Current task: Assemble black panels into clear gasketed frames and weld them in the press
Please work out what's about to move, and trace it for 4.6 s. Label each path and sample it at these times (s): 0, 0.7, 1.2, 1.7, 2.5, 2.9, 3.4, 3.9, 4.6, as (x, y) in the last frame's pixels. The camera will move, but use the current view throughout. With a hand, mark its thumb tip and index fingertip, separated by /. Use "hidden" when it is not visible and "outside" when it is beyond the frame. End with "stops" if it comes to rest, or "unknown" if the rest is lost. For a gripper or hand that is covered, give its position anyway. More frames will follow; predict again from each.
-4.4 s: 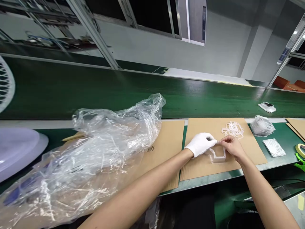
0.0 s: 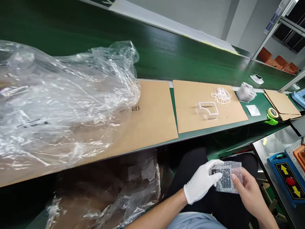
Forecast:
black panel with silver rim: (224, 177) (215, 166) (218, 165) (213, 165) (222, 156) (219, 149) (203, 110) (205, 112) (205, 112)
bubble wrap pouch: (230, 177) (235, 174) (211, 187) (203, 181) hidden hidden hidden hidden hidden
left hand: (222, 178)/(225, 165) (214, 175)/(212, 173) (209, 174)/(206, 176) (205, 188)/(208, 172) (140, 165)/(140, 168) (216, 153)/(220, 141) (203, 106)/(204, 105) (208, 108)/(205, 109) (204, 110)/(201, 110)
right hand: (234, 173)/(231, 169) (237, 170)/(241, 150) (214, 179)/(210, 161) (212, 178)/(206, 153) (227, 174)/(220, 143) (227, 165)/(217, 136) (213, 120)/(217, 100) (208, 119)/(210, 101) (207, 120)/(210, 101)

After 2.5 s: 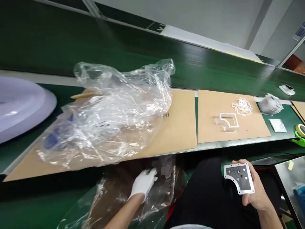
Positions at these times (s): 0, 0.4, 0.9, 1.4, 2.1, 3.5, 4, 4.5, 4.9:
black panel with silver rim: (240, 177) (237, 168) (223, 120) (225, 122) (224, 123) (224, 121) (225, 118) stops
left hand: (162, 166)/(161, 168) (235, 175)/(239, 160) (224, 119)/(225, 117) (229, 121)/(225, 120) (225, 122)/(222, 121) (224, 113)/(223, 112) (224, 114)/(222, 115) (227, 117)/(223, 117) (231, 118)/(226, 120)
right hand: (247, 207)/(238, 162) (248, 196)/(236, 154) (233, 134)/(238, 113) (227, 132)/(231, 113) (226, 132)/(230, 112) (227, 132)/(233, 112) (230, 128)/(227, 122) (232, 130)/(228, 125) (232, 131)/(228, 125)

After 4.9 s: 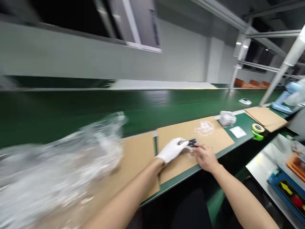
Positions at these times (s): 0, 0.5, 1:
clear plastic frame: (190, 148) (183, 147) (183, 147)
left hand: (189, 142)/(187, 146) (236, 155)/(233, 157) (299, 154)/(293, 162)
right hand: (195, 155)/(190, 150) (269, 180)/(264, 170) outside

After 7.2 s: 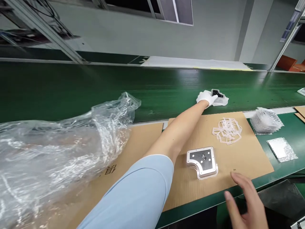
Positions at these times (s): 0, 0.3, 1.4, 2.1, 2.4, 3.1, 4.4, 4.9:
clear plastic frame: (203, 167) (202, 165) hidden outside outside outside hidden hidden
black panel with silver rim: (203, 160) (203, 159) hidden outside outside outside hidden hidden
left hand: (218, 95)/(212, 95) (218, 107)/(215, 104) unknown
right hand: (228, 193)/(231, 176) (199, 168)/(214, 152) unknown

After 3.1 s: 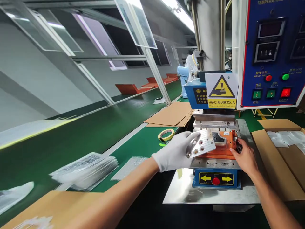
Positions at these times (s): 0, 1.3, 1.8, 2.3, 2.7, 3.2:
metal cover plate with holes: (202, 142) (218, 139) (220, 139) (222, 139) (224, 138) (226, 138)
left hand: (193, 157)/(200, 136) (208, 144)/(209, 138) unknown

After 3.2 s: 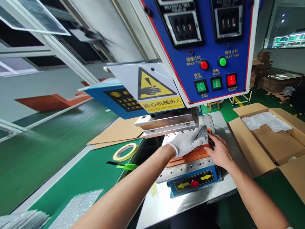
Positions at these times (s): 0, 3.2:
metal cover plate with holes: (198, 136) (179, 139)
left hand: (204, 138)/(202, 126) (166, 131)/(170, 135)
right hand: (207, 147)/(206, 134) (160, 153)/(165, 145)

